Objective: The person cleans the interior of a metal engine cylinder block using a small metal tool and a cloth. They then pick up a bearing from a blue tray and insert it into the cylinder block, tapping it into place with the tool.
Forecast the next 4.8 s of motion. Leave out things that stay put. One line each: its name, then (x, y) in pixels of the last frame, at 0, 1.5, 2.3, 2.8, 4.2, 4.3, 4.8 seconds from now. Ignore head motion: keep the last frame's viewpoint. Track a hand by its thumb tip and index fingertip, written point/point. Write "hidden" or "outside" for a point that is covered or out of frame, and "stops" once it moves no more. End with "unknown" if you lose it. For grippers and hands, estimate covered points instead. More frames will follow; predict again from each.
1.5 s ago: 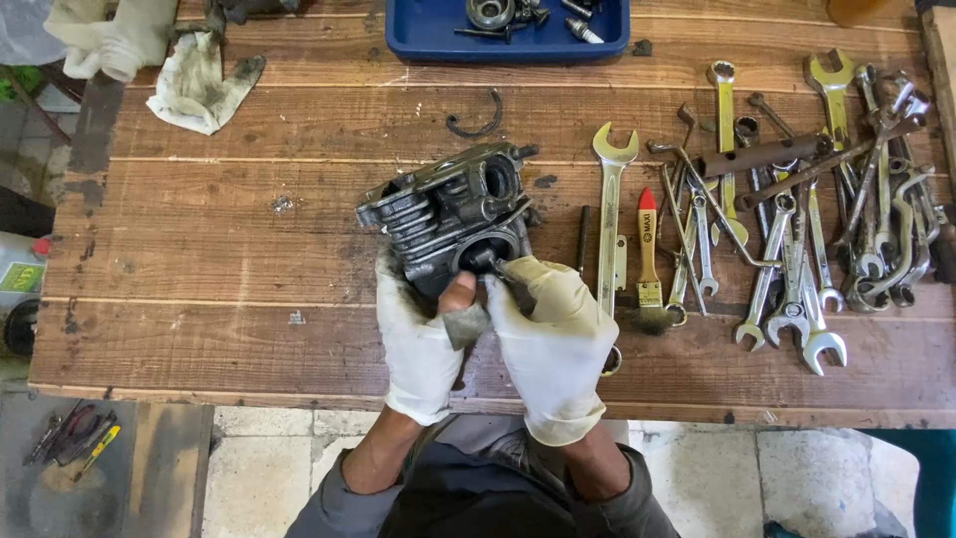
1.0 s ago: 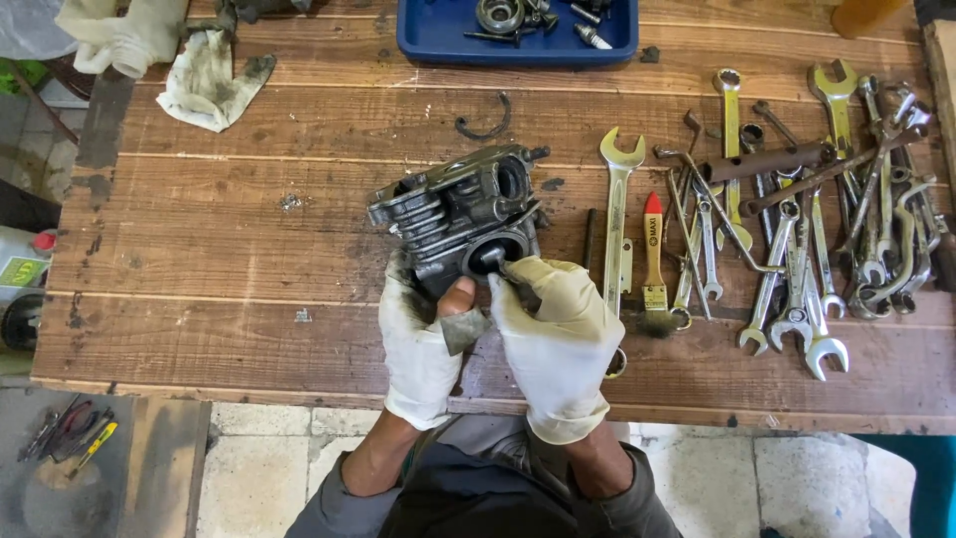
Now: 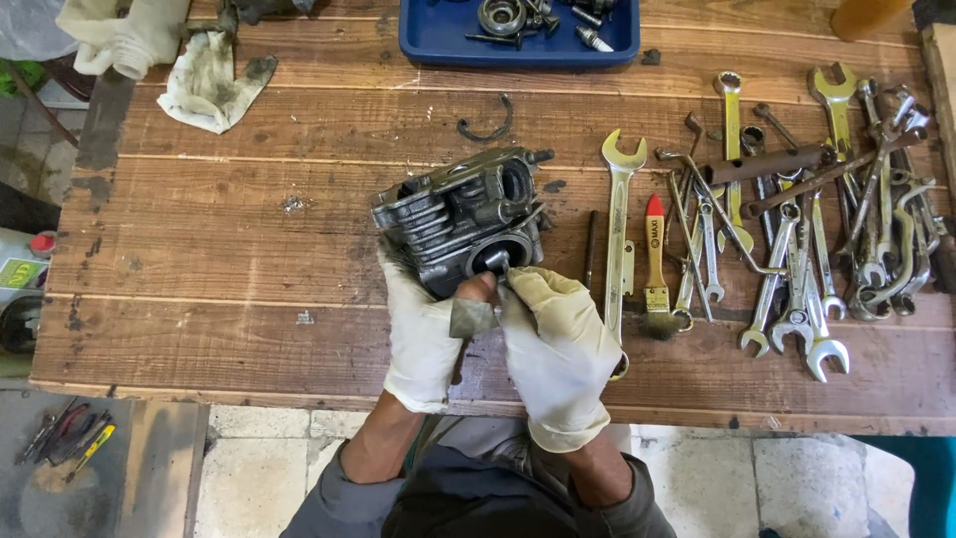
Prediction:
left hand: (504, 260)/(438, 210) (510, 251)/(434, 202) (513, 243)/(440, 202) (522, 254)/(442, 204) (515, 248)/(460, 209) stops

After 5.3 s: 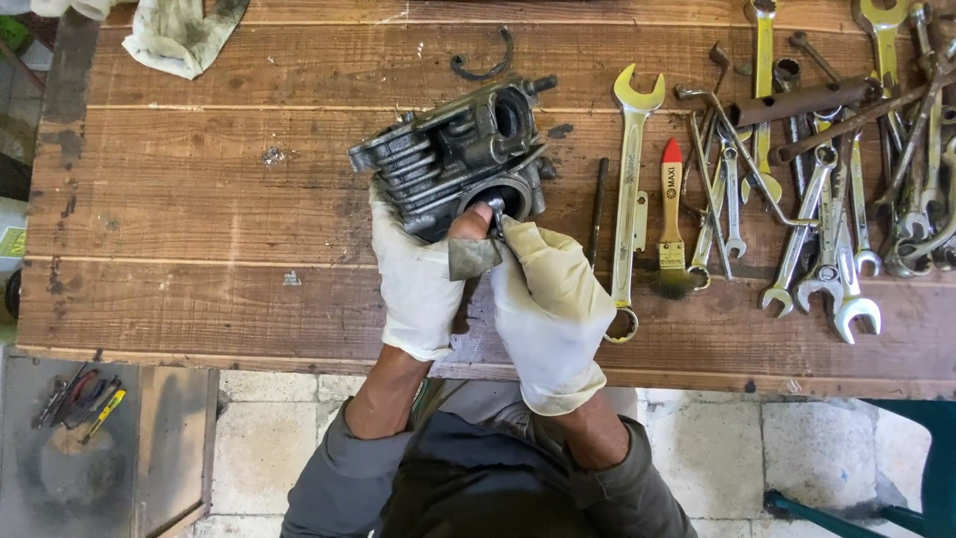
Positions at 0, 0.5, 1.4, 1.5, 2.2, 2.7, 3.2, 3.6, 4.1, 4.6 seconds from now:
left hand: (508, 190)/(439, 149) (510, 203)/(441, 159) (516, 198)/(446, 149) (516, 198)/(448, 151) (501, 232)/(445, 169) (474, 239)/(435, 176) (474, 235)/(440, 182) (493, 214)/(447, 166) (503, 214)/(450, 166) (480, 224)/(435, 171)

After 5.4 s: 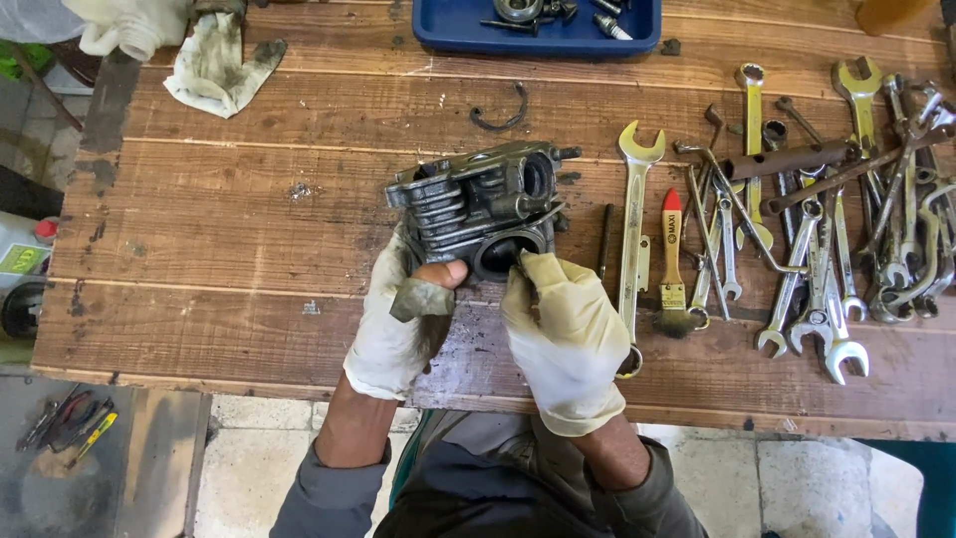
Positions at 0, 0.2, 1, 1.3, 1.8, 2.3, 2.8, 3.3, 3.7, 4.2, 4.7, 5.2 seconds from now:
left hand: (482, 268)/(443, 199) (478, 255)/(449, 190) (514, 270)/(473, 211) (501, 261)/(462, 212) (512, 249)/(465, 205) (506, 268)/(458, 201) (474, 263)/(449, 209) (481, 266)/(454, 219) (483, 270)/(447, 212) (483, 274)/(447, 220) (466, 260)/(446, 217) (494, 268)/(452, 211)
right hand: (525, 273)/(524, 258) (520, 278)/(523, 262) (510, 283)/(513, 273) (517, 284)/(522, 277) (513, 279)/(518, 272) (519, 268)/(513, 254) (511, 265)/(501, 259) (511, 266)/(517, 279) (510, 274)/(504, 269) (511, 260)/(506, 250) (508, 264)/(514, 245) (508, 264)/(511, 245)

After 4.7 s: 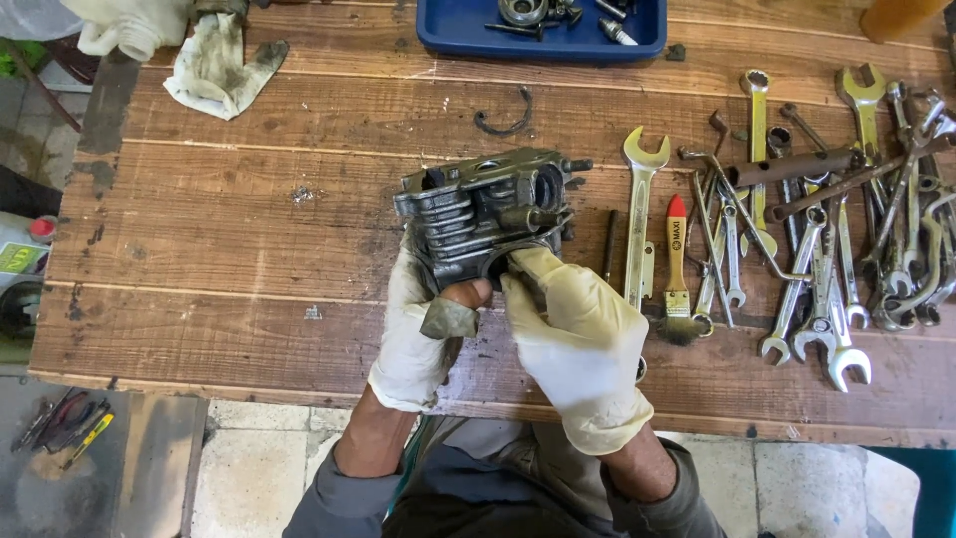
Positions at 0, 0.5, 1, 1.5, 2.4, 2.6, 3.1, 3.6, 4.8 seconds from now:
small metal tool: hidden hidden hidden (518, 274) (520, 269) (519, 269) (518, 266) (521, 270) (512, 255)
left hand: (472, 269)/(452, 225) (500, 277)/(458, 219) (499, 277)/(460, 221) (505, 279)/(458, 216) (527, 261)/(476, 205) (528, 256)/(479, 212) (521, 261)/(473, 220) (529, 252)/(472, 209) (522, 253)/(467, 208)
right hand: (516, 275)/(522, 256) (516, 274)/(519, 255) (521, 275)/(511, 254) (516, 277)/(524, 269) (522, 277)/(529, 266) (531, 280)/(534, 262) (532, 274)/(548, 262) (553, 268)/(587, 215) (515, 266)/(590, 203)

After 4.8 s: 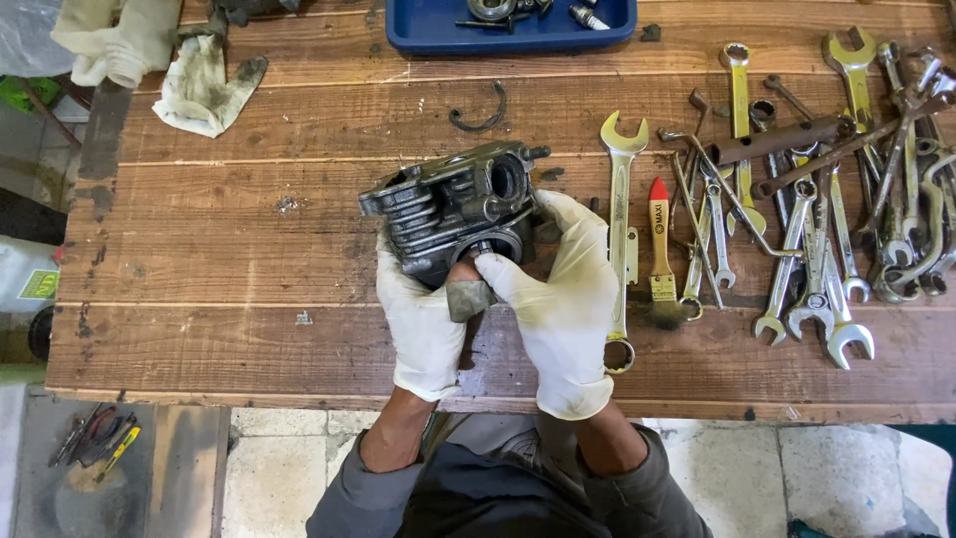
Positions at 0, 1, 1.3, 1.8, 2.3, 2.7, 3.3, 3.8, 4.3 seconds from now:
finned metal engine cylinder block: (451, 212) (442, 169) (446, 146) (447, 143) (445, 139) (439, 141) (439, 148) (445, 181) (441, 213)
small metal tool: (482, 250) (458, 194) (457, 155) (467, 149) (448, 152) (454, 159) (462, 168) (467, 225) (466, 265)
left hand: (493, 247)/(435, 206) (472, 201)/(431, 167) (452, 169)/(434, 158) (480, 154)/(442, 142) (444, 170)/(419, 149) (444, 168)/(425, 145) (451, 175)/(421, 146) (453, 223)/(423, 178) (455, 262)/(422, 212)
right hand: (484, 260)/(556, 192) (501, 194)/(528, 154) (488, 165)/(520, 138) (496, 162)/(523, 128) (469, 149)/(457, 125) (451, 151)/(437, 138) (486, 163)/(464, 140) (501, 217)/(519, 181) (503, 321)/(505, 284)

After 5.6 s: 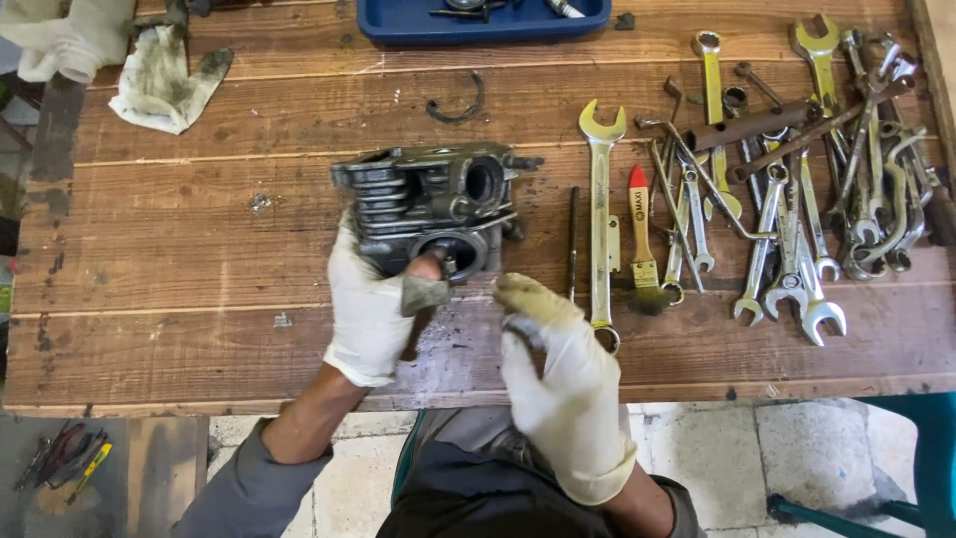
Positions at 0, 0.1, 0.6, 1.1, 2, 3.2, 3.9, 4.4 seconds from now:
finned metal engine cylinder block: (427, 206) (429, 208) (428, 206) (410, 208) (408, 203) (431, 207) (406, 229) (404, 222)
small metal tool: (450, 265) (445, 265) (440, 268) (394, 270) (416, 250) (475, 275) hidden hidden
left hand: (444, 253)/(400, 196) (440, 257)/(401, 190) (455, 253)/(411, 199) (402, 269)/(389, 209) (413, 253)/(385, 193) (450, 263)/(396, 203) (461, 244)/(383, 240) (473, 245)/(372, 237)
right hand: (511, 336)/(509, 292) (516, 326)/(521, 257) (476, 324)/(492, 256) (416, 351)/(454, 270) (447, 316)/(479, 246) (486, 266)/(493, 227) (470, 267)/(473, 237) (476, 240)/(466, 216)

